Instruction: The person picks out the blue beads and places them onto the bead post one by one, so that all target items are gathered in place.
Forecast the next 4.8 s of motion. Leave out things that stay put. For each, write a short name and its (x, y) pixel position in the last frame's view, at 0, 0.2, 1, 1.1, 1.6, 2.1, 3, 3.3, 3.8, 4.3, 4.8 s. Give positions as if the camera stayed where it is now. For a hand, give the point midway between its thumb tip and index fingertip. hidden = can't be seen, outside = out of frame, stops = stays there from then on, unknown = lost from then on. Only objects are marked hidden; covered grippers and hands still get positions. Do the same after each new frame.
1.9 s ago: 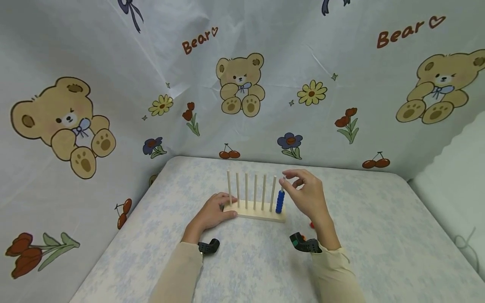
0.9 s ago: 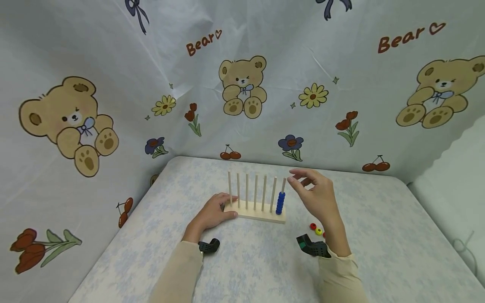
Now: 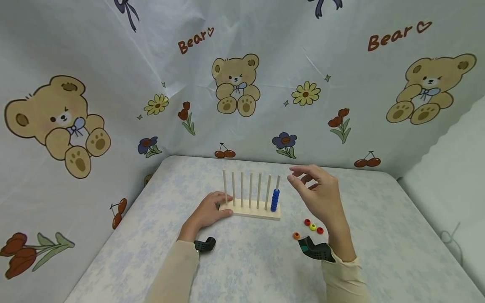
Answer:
right hand: (294, 174) (300, 173) (319, 190) (318, 191) (311, 214) (311, 230) (311, 242) (311, 245) (311, 246) (312, 246) (310, 241)

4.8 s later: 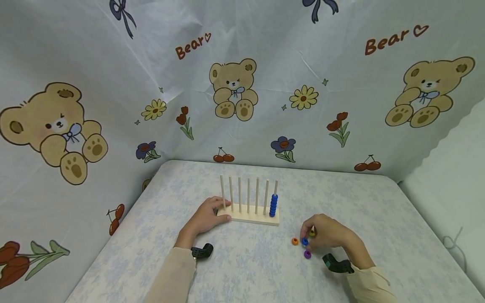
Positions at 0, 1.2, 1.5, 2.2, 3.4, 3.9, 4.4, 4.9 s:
blue bead: (305, 242) (303, 214) (303, 211) (303, 194) (287, 176) (279, 177) stops
right hand: (308, 247) (305, 219) (305, 216) (305, 197) (289, 179) (281, 179) stops

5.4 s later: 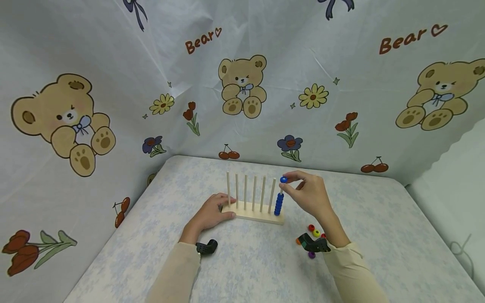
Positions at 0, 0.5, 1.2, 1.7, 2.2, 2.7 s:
blue bead: (283, 180) (283, 182) (282, 192) stops
right hand: (285, 182) (285, 184) (290, 185) (299, 189) (306, 202) (315, 208)

